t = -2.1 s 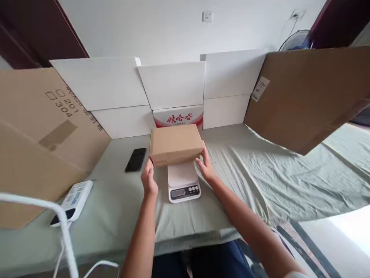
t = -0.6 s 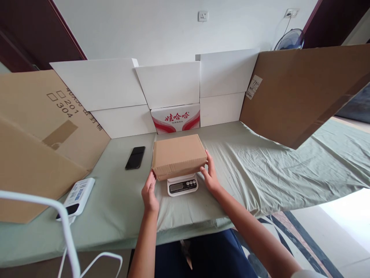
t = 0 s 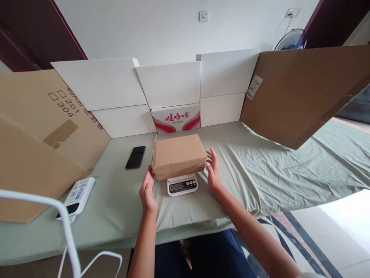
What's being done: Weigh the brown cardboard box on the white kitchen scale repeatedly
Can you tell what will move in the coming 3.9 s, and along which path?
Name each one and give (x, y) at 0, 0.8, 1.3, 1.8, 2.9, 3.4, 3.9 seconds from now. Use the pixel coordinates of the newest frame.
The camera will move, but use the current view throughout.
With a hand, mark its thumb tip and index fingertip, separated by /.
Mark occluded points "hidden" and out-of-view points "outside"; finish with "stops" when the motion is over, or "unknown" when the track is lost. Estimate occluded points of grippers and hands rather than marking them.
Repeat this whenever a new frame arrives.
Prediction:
small brown cardboard box: (179, 156) (179, 156) (180, 156) (175, 134) (176, 141) stops
left hand: (147, 181)/(149, 168) (149, 181)/(151, 169) (156, 180)/(154, 169) (158, 149)/(158, 146) (144, 154)/(147, 147) (149, 152)/(154, 147) (153, 150)/(156, 147)
right hand: (207, 162)/(211, 149) (206, 161)/(206, 149) (203, 163)/(205, 149) (192, 142)/(197, 129) (200, 141)/(205, 133) (198, 142)/(200, 134) (192, 142)/(193, 133)

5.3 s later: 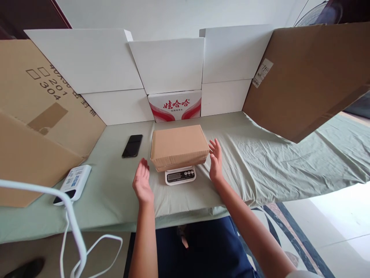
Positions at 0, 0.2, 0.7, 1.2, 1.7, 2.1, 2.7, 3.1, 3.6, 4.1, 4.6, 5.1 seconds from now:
small brown cardboard box: (179, 148) (180, 147) (179, 146) (179, 146) (179, 146) (178, 145) (179, 145) (177, 127) stops
left hand: (137, 175)/(143, 161) (143, 172)/(152, 161) (146, 171)/(153, 160) (139, 175)/(144, 161) (145, 172)/(151, 162) (137, 175)/(142, 162) (147, 172)/(153, 162) (146, 151)/(151, 143) (152, 139)/(157, 136) (142, 140)/(149, 135) (149, 138)/(155, 136) (151, 138)/(156, 136)
right hand: (212, 153)/(215, 140) (206, 156)/(207, 141) (205, 156)/(205, 141) (213, 152)/(213, 138) (207, 153)/(205, 140) (218, 149)/(218, 137) (206, 154)/(206, 140) (203, 137)/(205, 122) (191, 131)/(193, 122) (200, 129)/(203, 120) (194, 131)/(194, 123) (192, 132)/(193, 122)

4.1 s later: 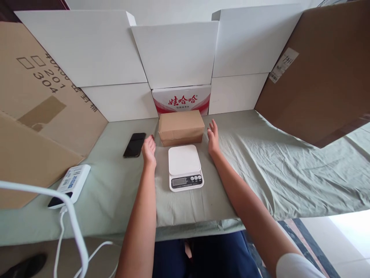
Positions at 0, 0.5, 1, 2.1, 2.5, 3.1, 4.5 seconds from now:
small brown cardboard box: (181, 127) (181, 128) (181, 127) (181, 148) stops
left hand: (145, 139)/(152, 133) (152, 137)/(159, 135) (154, 138)/(160, 135) (146, 176)/(151, 162) (146, 175)/(152, 162) (146, 176)/(151, 163) (136, 177)/(141, 160)
right hand: (209, 129)/(213, 119) (202, 131)/(202, 121) (200, 132)/(201, 121) (209, 160)/(212, 142) (208, 160)/(210, 143) (210, 161)/(212, 144) (228, 151)/(234, 138)

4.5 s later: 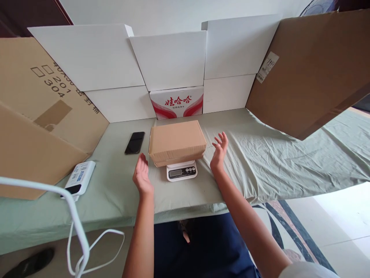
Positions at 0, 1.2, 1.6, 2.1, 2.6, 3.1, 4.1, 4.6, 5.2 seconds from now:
small brown cardboard box: (177, 143) (177, 142) (176, 117) (177, 126) (177, 126) (177, 126) (180, 143) stops
left hand: (137, 168)/(141, 155) (145, 167)/(151, 157) (147, 137)/(153, 132) (151, 135)/(157, 133) (139, 136)/(148, 132) (146, 135)/(155, 133) (149, 171)/(154, 158) (149, 169)/(153, 156) (142, 171)/(149, 157)
right hand: (217, 144)/(222, 133) (205, 148)/(204, 135) (199, 127)/(201, 114) (196, 128)/(197, 119) (203, 127)/(207, 119) (198, 128)/(199, 120) (203, 156)/(208, 138) (202, 155)/(207, 138) (205, 153)/(210, 137)

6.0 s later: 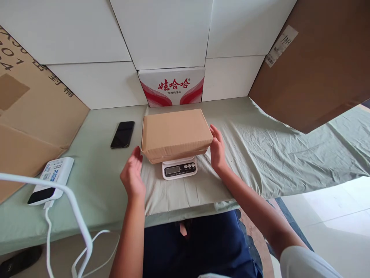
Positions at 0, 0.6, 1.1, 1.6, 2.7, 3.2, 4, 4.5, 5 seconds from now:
small brown cardboard box: (176, 135) (172, 121) (172, 114) (171, 115) (177, 134) (176, 136) (176, 136) (172, 125) (172, 113)
left hand: (133, 158)/(135, 147) (143, 152)/(140, 140) (149, 132)/(148, 125) (146, 131)/(147, 125) (149, 168)/(146, 155) (144, 168)/(140, 154) (146, 167)/(145, 155) (142, 157)/(140, 145) (151, 132)/(151, 126)
right hand: (214, 138)/(210, 126) (205, 136)/(205, 117) (192, 121)/(196, 109) (198, 119)/(200, 109) (206, 154)/(211, 133) (211, 151)/(218, 131) (209, 150)/(213, 131) (205, 141)/(208, 120) (192, 120)/(196, 107)

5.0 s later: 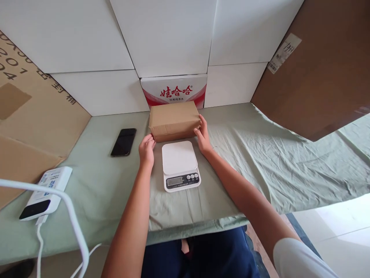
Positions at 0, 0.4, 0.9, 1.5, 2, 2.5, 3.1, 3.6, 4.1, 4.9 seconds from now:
small brown cardboard box: (175, 121) (175, 122) (175, 122) (174, 121) (180, 134) (181, 146) (181, 147) (180, 143) (174, 120) (174, 121)
left hand: (153, 140)/(153, 134) (149, 139)/(151, 132) (150, 138)/(152, 132) (146, 141)/(147, 132) (146, 164)/(147, 150) (145, 185)/(146, 169) (144, 183)/(145, 168) (145, 174)/(145, 159) (151, 137)/(151, 132) (142, 134)/(151, 130)
right hand: (195, 129)/(199, 115) (199, 127)/(203, 115) (198, 127)/(200, 116) (197, 132)/(201, 117) (205, 149)/(213, 129) (210, 166)/(217, 144) (212, 164)/(217, 143) (213, 161)/(217, 138) (195, 127)/(197, 116) (198, 126)/(199, 114)

